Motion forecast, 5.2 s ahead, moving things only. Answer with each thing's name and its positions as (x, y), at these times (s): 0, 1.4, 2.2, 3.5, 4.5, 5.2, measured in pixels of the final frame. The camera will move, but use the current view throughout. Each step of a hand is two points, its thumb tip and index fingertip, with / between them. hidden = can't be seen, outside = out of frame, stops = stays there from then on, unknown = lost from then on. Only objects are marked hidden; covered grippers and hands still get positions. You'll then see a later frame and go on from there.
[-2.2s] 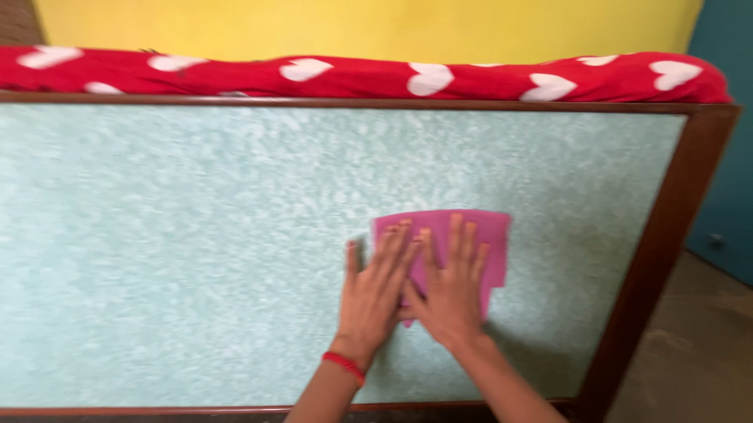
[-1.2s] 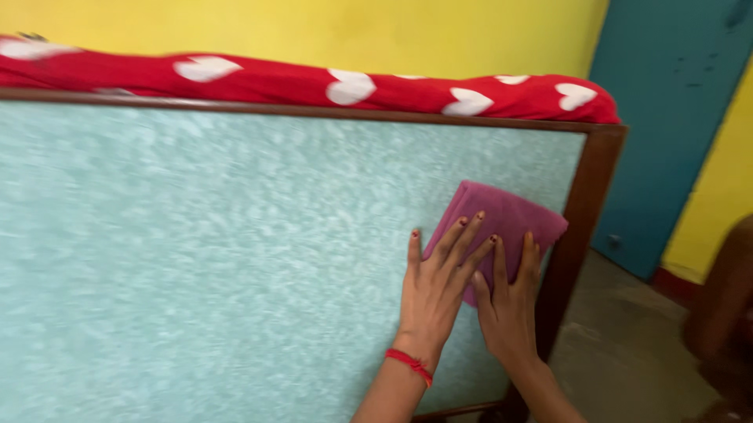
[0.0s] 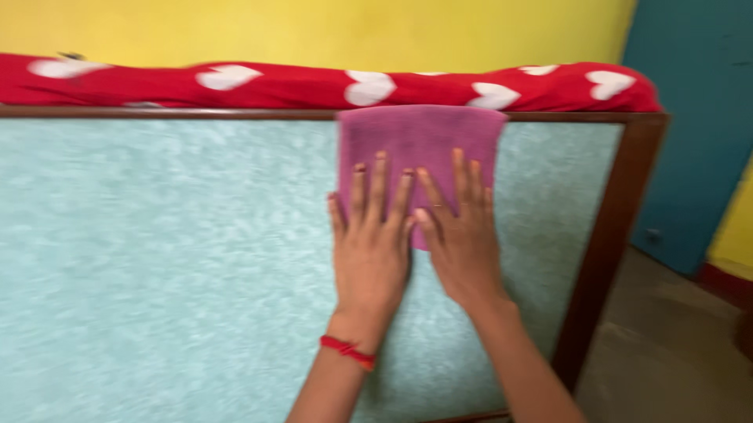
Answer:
folded pink cloth: (418, 170) (224, 260) (468, 290) (415, 307) (176, 379) (421, 365)
left hand: (414, 220)/(406, 171) (250, 313)/(195, 262) (442, 341)/(459, 278) (393, 355)/(397, 289) outside/(141, 367) (392, 400)/(398, 351)
right hand: (417, 216)/(422, 169) (248, 309)/(227, 264) (448, 331)/(463, 273) (413, 348)/(410, 293) outside/(129, 375) (423, 408)/(407, 362)

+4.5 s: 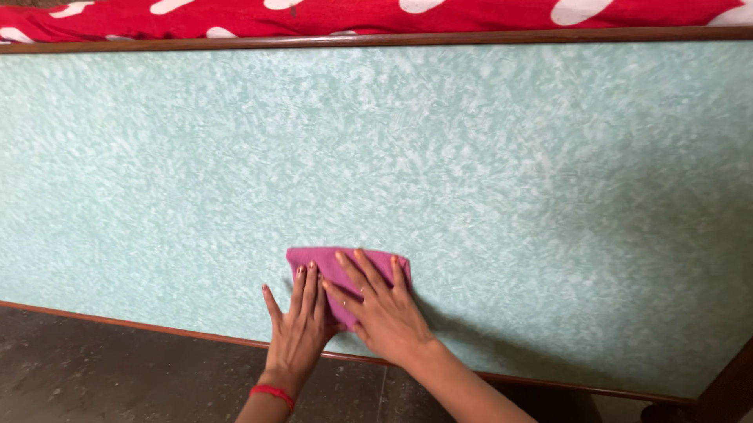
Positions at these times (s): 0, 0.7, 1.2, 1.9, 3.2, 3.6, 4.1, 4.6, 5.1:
folded pink cloth: (348, 289) (573, 338) (438, 340) (338, 335) (304, 321) (428, 328) (596, 312) (407, 266) (466, 231)
left hand: (346, 325)/(323, 273) (532, 361)/(547, 317) (401, 367)/(414, 325) (343, 360)/(322, 320) (305, 342)/(289, 305) (417, 355)/(416, 312) (568, 338)/(588, 289) (413, 301)/(374, 249) (468, 271)/(434, 216)
right hand: (347, 324)/(322, 277) (567, 378)/(556, 330) (422, 375)/(416, 329) (341, 366)/(330, 332) (321, 336)/(289, 311) (448, 362)/(432, 321) (582, 330)/(594, 287) (392, 284)/(381, 245) (449, 258)/(447, 219)

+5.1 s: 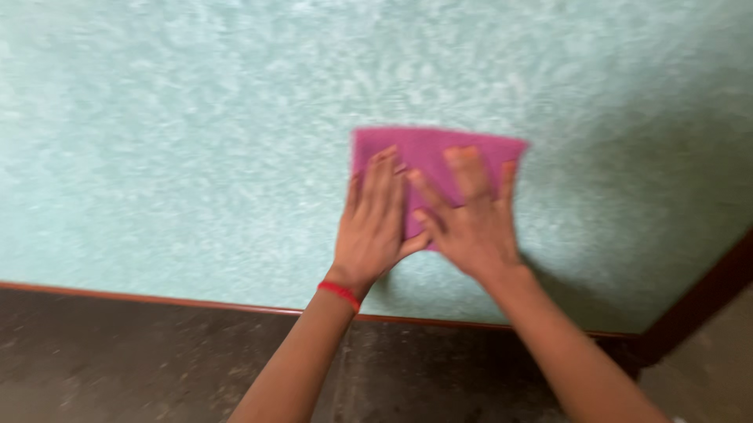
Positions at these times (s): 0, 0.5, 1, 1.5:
folded pink cloth: (433, 183) (694, 186) (422, 55) (418, 86)
left hand: (435, 227)/(398, 166) (649, 212)/(683, 155) (441, 159)/(374, 62) (437, 172)/(365, 78)
right hand: (415, 214)/(413, 170) (657, 223)/(693, 179) (414, 128)/(414, 56) (416, 161)/(415, 94)

